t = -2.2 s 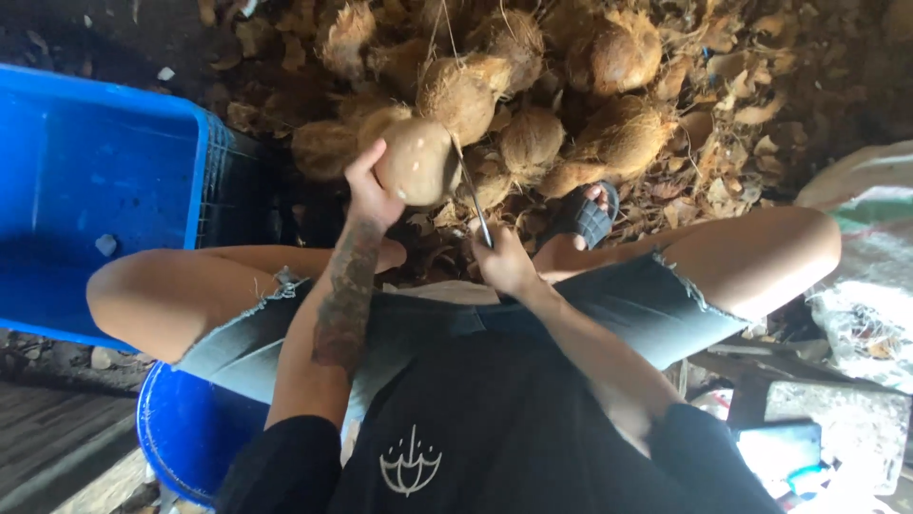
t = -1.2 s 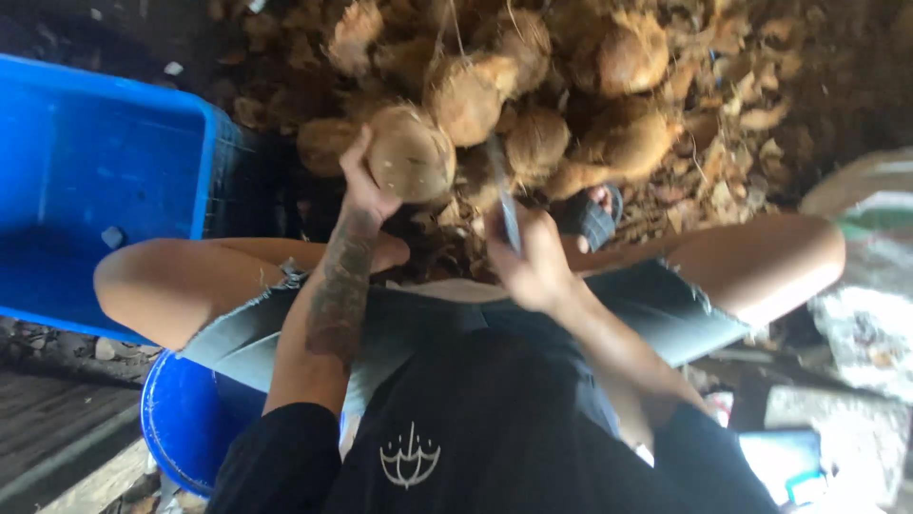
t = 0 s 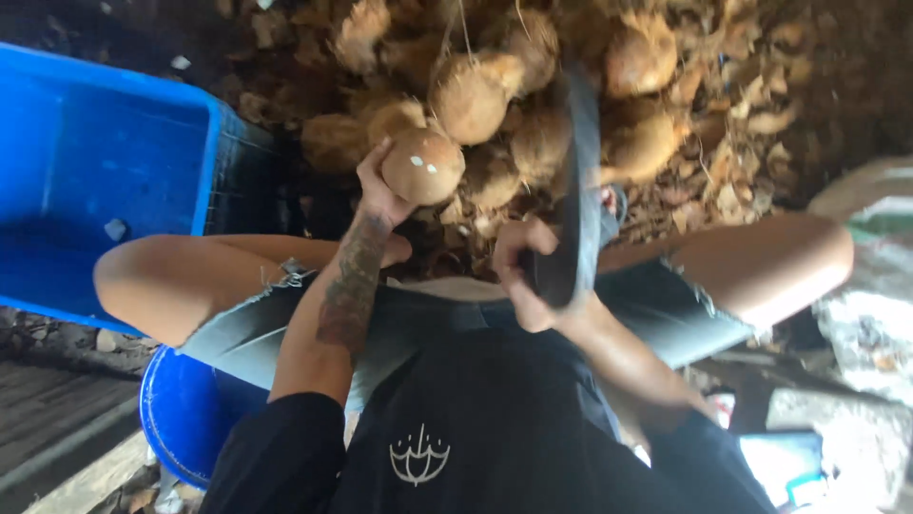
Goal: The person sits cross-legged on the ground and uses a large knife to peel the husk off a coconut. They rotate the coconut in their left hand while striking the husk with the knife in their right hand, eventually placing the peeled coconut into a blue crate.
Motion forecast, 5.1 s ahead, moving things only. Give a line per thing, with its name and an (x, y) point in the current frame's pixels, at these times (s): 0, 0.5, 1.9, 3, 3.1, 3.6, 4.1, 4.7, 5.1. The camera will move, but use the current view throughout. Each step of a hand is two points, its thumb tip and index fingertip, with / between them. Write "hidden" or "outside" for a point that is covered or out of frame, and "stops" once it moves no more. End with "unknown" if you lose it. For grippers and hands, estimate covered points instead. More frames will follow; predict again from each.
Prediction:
peeled coconut: (424, 167) (416, 157) (428, 168) (424, 179) (421, 176) (424, 177) (437, 135) (441, 164) (439, 159)
large knife: (579, 193) (555, 188) (485, 193) (460, 225) (469, 195) (477, 194) (522, 162) (505, 185) (500, 189)
left hand: (391, 140)/(413, 136) (373, 125)/(400, 115) (417, 136)/(419, 133) (432, 131)/(416, 139) (434, 133)/(417, 139) (438, 133)/(425, 134) (390, 101)/(434, 108) (424, 126)/(438, 119) (419, 137)/(430, 113)
right hand: (521, 223)/(522, 220) (496, 241)/(492, 253) (494, 255)/(495, 251) (503, 267)/(495, 247) (493, 260)/(495, 250) (498, 255)/(498, 245) (517, 226)/(512, 224) (507, 222)/(506, 219) (499, 233)/(500, 230)

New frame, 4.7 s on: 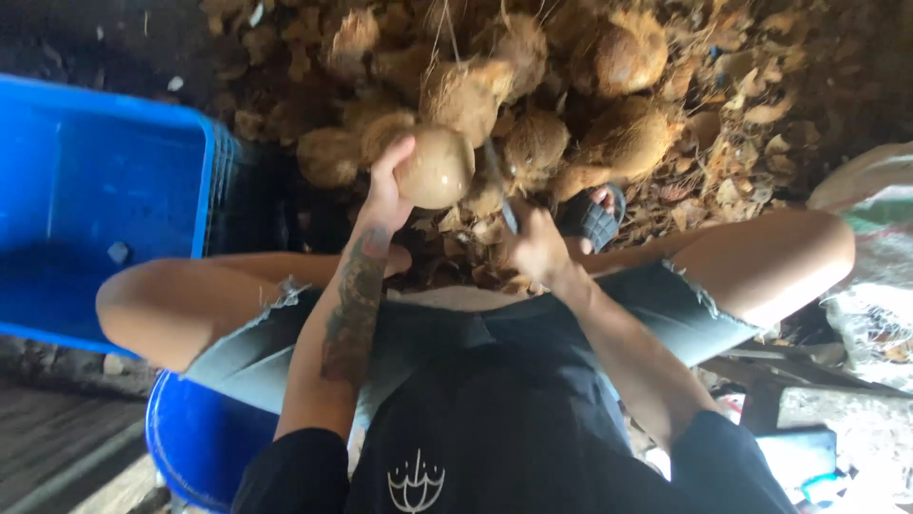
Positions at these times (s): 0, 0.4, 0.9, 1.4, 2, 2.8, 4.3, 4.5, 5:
large knife: (499, 186) (494, 190) (481, 176) (474, 206) (509, 172) (510, 185) (470, 191) (461, 199) (468, 194)
left hand: (414, 129)/(429, 121) (411, 141)/(421, 115) (410, 132)/(419, 116) (429, 135)/(420, 124) (392, 126)/(418, 107) (408, 143)/(430, 143) (428, 138)/(427, 142) (424, 139)/(423, 139) (424, 139)/(415, 146)
right hand: (502, 223)/(501, 220) (495, 234)/(495, 231) (487, 234)/(495, 230) (482, 239)/(490, 228) (501, 229)/(496, 227) (511, 245)/(506, 229) (490, 245)/(488, 223) (488, 250)/(483, 227) (494, 250)/(491, 224)

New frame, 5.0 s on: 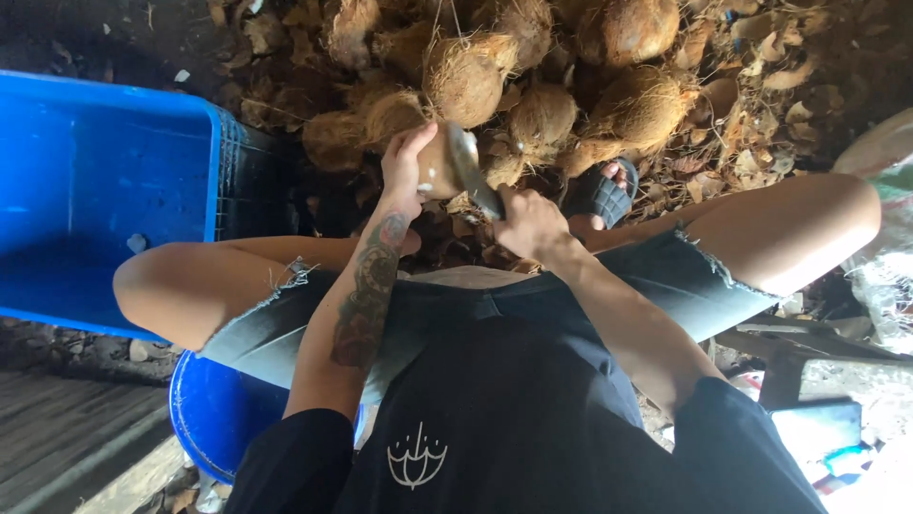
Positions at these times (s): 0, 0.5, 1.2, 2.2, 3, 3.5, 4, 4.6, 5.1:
peeled coconut: (439, 161) (430, 133) (420, 143) (414, 98) (424, 133) (415, 128) (404, 130) (272, 71) (67, 146)
large knife: (474, 174) (532, 121) (493, 144) (521, 114) (481, 152) (542, 58) (568, 26) (492, 60) hidden
left hand: (428, 119)/(419, 128) (378, 98)/(421, 101) (368, 111)/(415, 106) (329, 100)/(404, 66) (375, 117)/(415, 122) (360, 105)/(402, 105) (357, 110)/(397, 101) (191, 60)/(256, 38) (41, 273)/(20, 290)
right hand: (502, 230)/(499, 205) (514, 192)/(520, 170) (506, 215)/(511, 207) (521, 171)/(521, 154) (493, 207)/(494, 182) (541, 108)/(545, 116) (551, 73)/(606, 37) (345, 32)/outside (49, 129)/(47, 119)

